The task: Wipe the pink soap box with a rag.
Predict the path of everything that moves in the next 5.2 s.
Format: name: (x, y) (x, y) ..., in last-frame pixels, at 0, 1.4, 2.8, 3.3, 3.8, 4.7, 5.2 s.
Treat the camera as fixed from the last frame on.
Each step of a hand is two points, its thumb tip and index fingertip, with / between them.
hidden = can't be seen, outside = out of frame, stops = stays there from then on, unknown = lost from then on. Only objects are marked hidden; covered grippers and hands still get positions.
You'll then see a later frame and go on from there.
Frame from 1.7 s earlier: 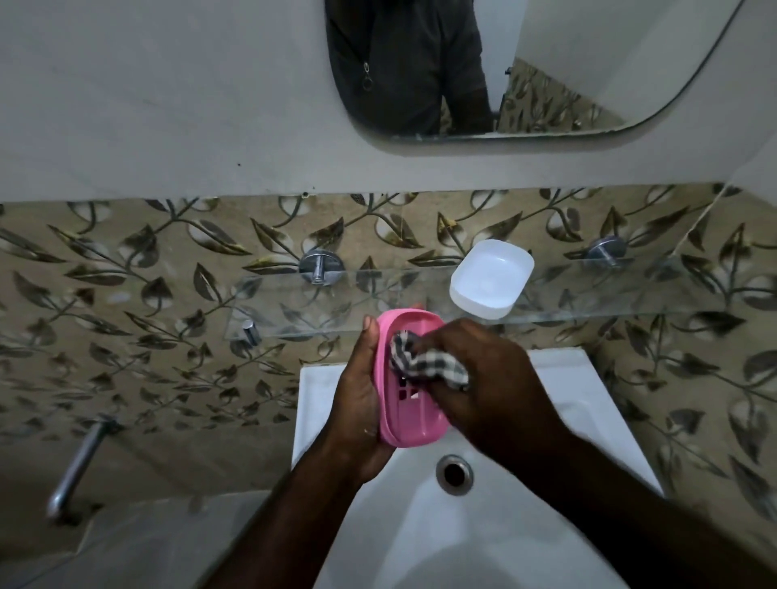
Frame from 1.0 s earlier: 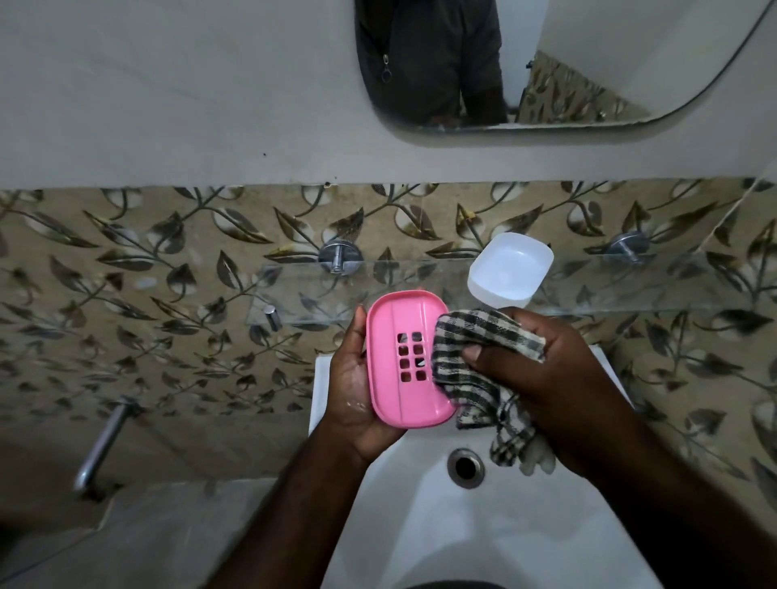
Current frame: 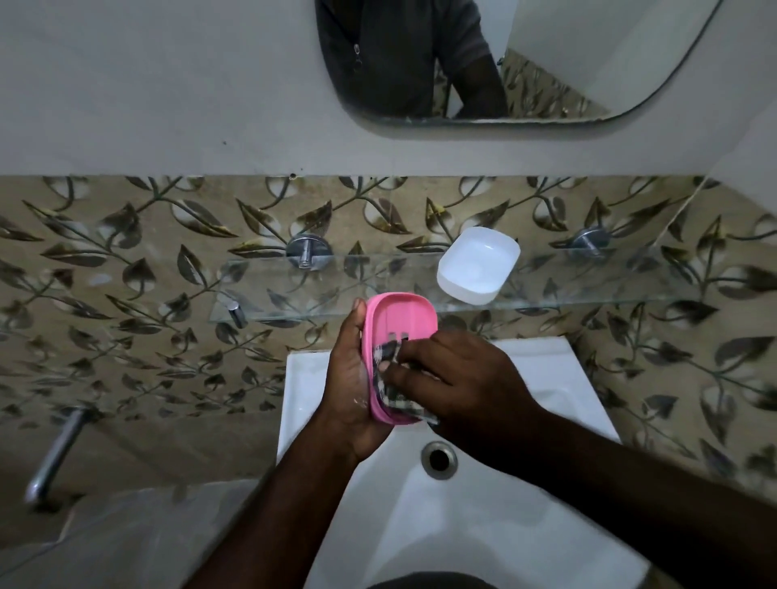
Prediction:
pink slotted soap box tray: (399, 355) (394, 348) (419, 317) (412, 365) (390, 354) (392, 368) (396, 363)
black and white checkered rag: (398, 383) (407, 370) (435, 391) (461, 389) (465, 394) (444, 336) (486, 329)
left hand: (358, 304)/(429, 326) (359, 297)/(428, 319) (416, 309)/(425, 282) (436, 330)/(410, 300) (347, 286)/(427, 314) (411, 329)/(431, 308) (341, 303)/(426, 325)
right hand: (410, 362)/(396, 362) (407, 381)/(391, 379) (422, 346)/(406, 334) (415, 379)/(429, 357) (424, 345)/(405, 333) (430, 325)/(412, 298) (476, 331)/(454, 328)

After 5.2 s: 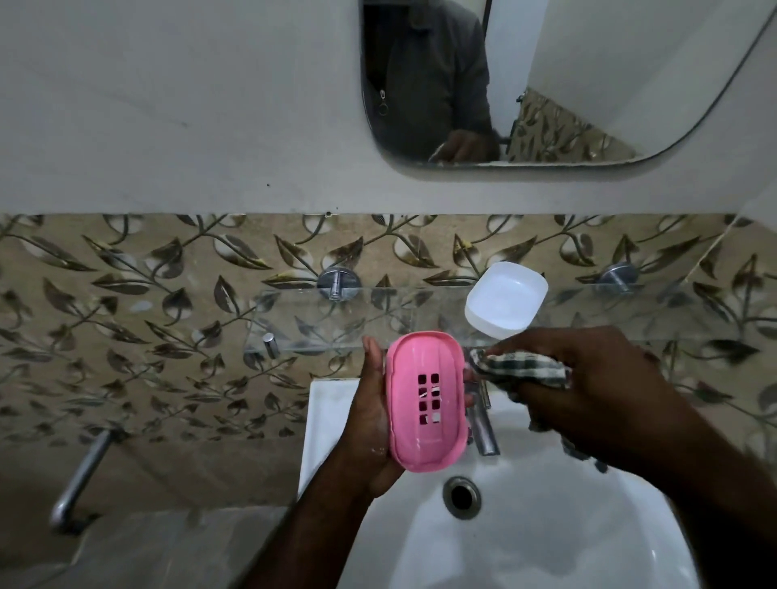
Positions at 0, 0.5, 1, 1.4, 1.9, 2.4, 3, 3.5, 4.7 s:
pink slotted soap box tray: (427, 401) (422, 410) (410, 377) (400, 373) (408, 375) (405, 373) (406, 367) (397, 359) (411, 379)
black and white checkered rag: (522, 373) (451, 380) (410, 404) (411, 454) (474, 380) (416, 420) (430, 439) (420, 430) (436, 341)
left hand: (376, 340)/(456, 363) (400, 346)/(456, 352) (374, 350)/(436, 371) (350, 339)/(415, 342) (366, 330)/(429, 330) (373, 330)/(411, 313) (369, 325)/(419, 326) (350, 322)/(412, 324) (378, 322)/(418, 315)
right hand: (511, 374)/(490, 371) (431, 355)/(427, 357) (403, 411)/(391, 406) (452, 480)/(418, 466) (456, 363)/(453, 354) (400, 410)/(385, 412) (429, 447)/(397, 420) (412, 439)/(391, 411) (423, 310)/(428, 311)

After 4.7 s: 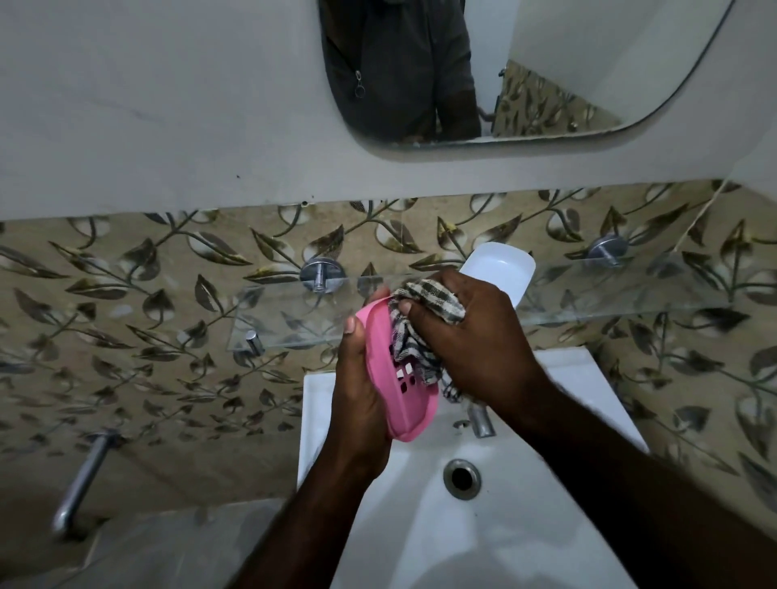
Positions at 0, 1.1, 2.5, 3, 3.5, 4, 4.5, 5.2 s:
pink slotted soap box tray: (398, 368) (390, 367) (374, 354) (370, 342) (364, 341) (370, 334) (371, 338) (376, 342)
black and white checkered rag: (421, 328) (414, 323) (423, 393) (417, 399) (402, 409) (408, 418) (407, 428) (427, 388)
left hand: (359, 313)/(403, 302) (356, 305)/(395, 292) (322, 316)/(386, 313) (320, 313)/(389, 307) (323, 309)/(381, 307) (340, 306)/(393, 296) (339, 307)/(366, 297) (321, 301)/(389, 302)
right hand: (405, 297)/(411, 298) (390, 300)/(403, 303) (411, 407)/(407, 407) (423, 391)/(399, 387) (405, 413)/(379, 404) (403, 412)/(377, 406) (414, 428)/(384, 420) (448, 384)/(412, 378)

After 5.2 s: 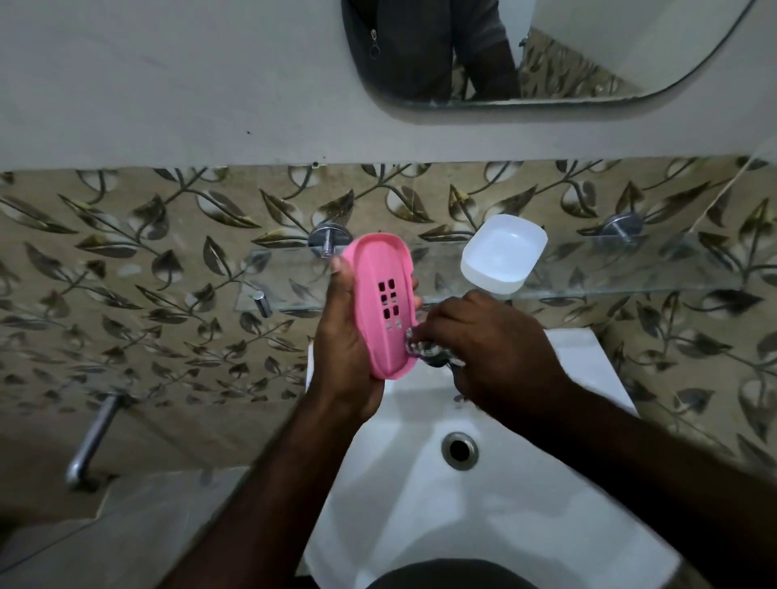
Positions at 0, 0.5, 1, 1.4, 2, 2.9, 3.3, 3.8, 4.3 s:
pink slotted soap box tray: (384, 305) (375, 307) (378, 319) (425, 347) (421, 366) (393, 315) (402, 315) (407, 366) (418, 347)
black and white checkered rag: (432, 352) (418, 366) (410, 341) (427, 283) (430, 312) (432, 414) (421, 363) (457, 349) (483, 319)
left hand: (331, 261)/(398, 267) (324, 264)/(390, 268) (334, 279)/(402, 283) (389, 289)/(444, 289) (399, 295)/(439, 296) (349, 281)/(401, 287) (378, 295)/(438, 314) (418, 293)/(449, 314) (432, 343)/(432, 304)
right hand: (454, 348)/(418, 342) (414, 368)/(394, 360) (401, 344)/(393, 316) (406, 272)/(410, 257) (405, 281)/(413, 282) (402, 372)/(407, 390) (393, 341)/(395, 338) (431, 341)/(428, 317) (468, 294)/(471, 285)

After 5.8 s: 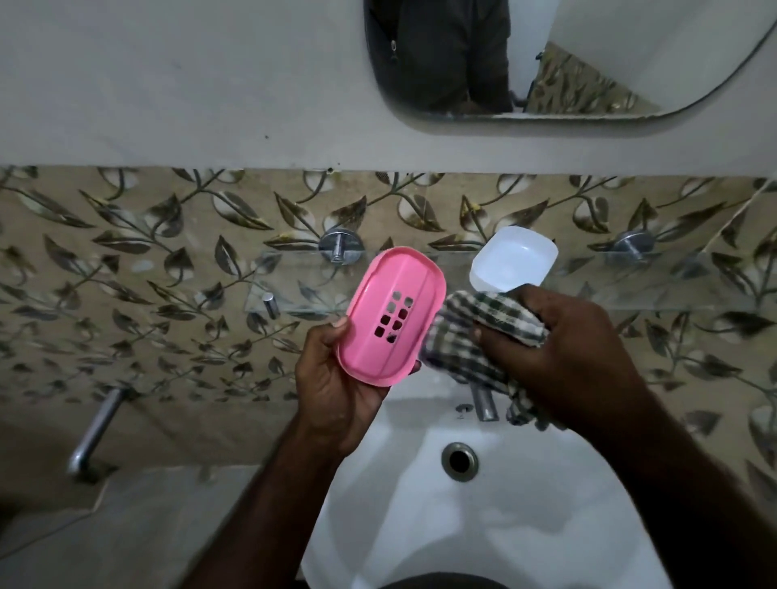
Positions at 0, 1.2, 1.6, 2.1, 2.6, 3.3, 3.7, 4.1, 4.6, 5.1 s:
pink slotted soap box tray: (391, 316) (392, 305) (418, 323) (430, 315) (428, 282) (424, 258) (415, 268) (411, 277) (400, 289) (406, 294)
black and white checkered rag: (481, 342) (486, 336) (468, 365) (454, 334) (418, 338) (413, 329) (426, 312) (428, 309) (460, 269) (489, 294)
left hand: (359, 321)/(393, 297) (350, 289)/(387, 285) (447, 350)/(437, 330) (417, 341)/(438, 316) (401, 323)/(400, 342) (402, 307)/(404, 320) (396, 314)/(410, 297) (386, 308)/(405, 290) (396, 305)/(400, 270) (403, 313)/(407, 280)
right hand: (474, 325)/(487, 326) (483, 311)/(478, 319) (445, 344)/(436, 318) (450, 330)/(443, 297) (410, 341)/(392, 303) (401, 330)/(383, 292) (414, 307)/(398, 269) (412, 303)/(395, 268) (447, 274)/(437, 221) (453, 279)/(452, 221)

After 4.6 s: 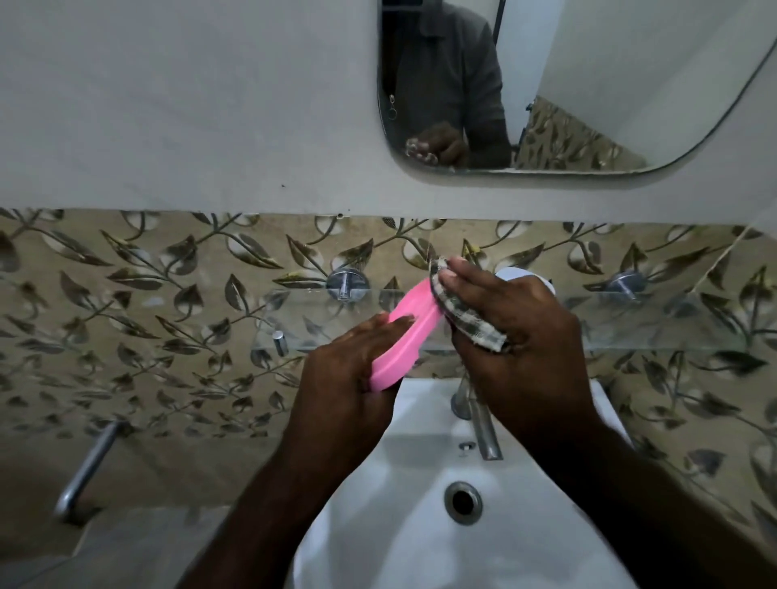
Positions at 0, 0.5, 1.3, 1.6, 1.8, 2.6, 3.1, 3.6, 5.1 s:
pink slotted soap box tray: (409, 332) (415, 337) (441, 339) (420, 368) (441, 342) (415, 368) (402, 386) (436, 364) (410, 393)
black and white checkered rag: (466, 313) (494, 337) (419, 407) (474, 355) (423, 406) (420, 404) (466, 413) (404, 427) (475, 384)
left hand: (406, 347)/(408, 313) (412, 354)/(415, 323) (425, 373)/(431, 381) (414, 380)/(429, 384) (406, 378)/(421, 391) (396, 377)/(401, 400) (417, 408)/(417, 387) (411, 402)/(414, 422) (416, 408)/(424, 386)
right hand: (453, 318)/(443, 269) (459, 322)/(458, 269) (410, 391)/(388, 358) (458, 367)/(433, 308) (413, 395)/(386, 356) (407, 409)/(377, 355) (433, 387)/(420, 349) (407, 438)/(371, 390) (459, 377)/(446, 325)

